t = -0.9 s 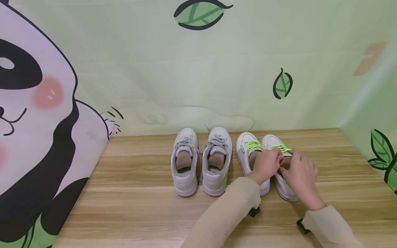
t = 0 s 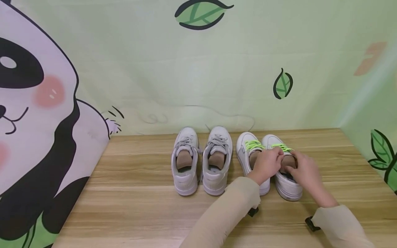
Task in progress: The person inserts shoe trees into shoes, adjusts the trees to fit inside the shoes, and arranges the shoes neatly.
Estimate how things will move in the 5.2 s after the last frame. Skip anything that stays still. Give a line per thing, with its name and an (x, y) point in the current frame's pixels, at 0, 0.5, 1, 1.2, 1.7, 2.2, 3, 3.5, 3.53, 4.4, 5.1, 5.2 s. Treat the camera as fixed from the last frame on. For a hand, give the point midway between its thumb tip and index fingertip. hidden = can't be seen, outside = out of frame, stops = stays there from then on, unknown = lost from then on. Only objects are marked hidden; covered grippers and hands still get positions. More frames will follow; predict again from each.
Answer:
right hand: (280, 157) (287, 161) (288, 163) (288, 164) (289, 165) (286, 163) (282, 154) (278, 156) stops

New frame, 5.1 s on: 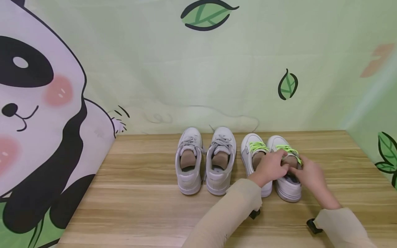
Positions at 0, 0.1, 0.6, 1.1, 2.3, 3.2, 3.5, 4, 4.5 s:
left hand: (277, 157) (277, 156) (272, 153) (279, 168) (282, 179) (280, 180) (277, 178) (260, 165) unknown
right hand: (283, 160) (283, 160) (286, 156) (280, 152) (275, 154) (275, 154) (274, 153) (278, 149) unknown

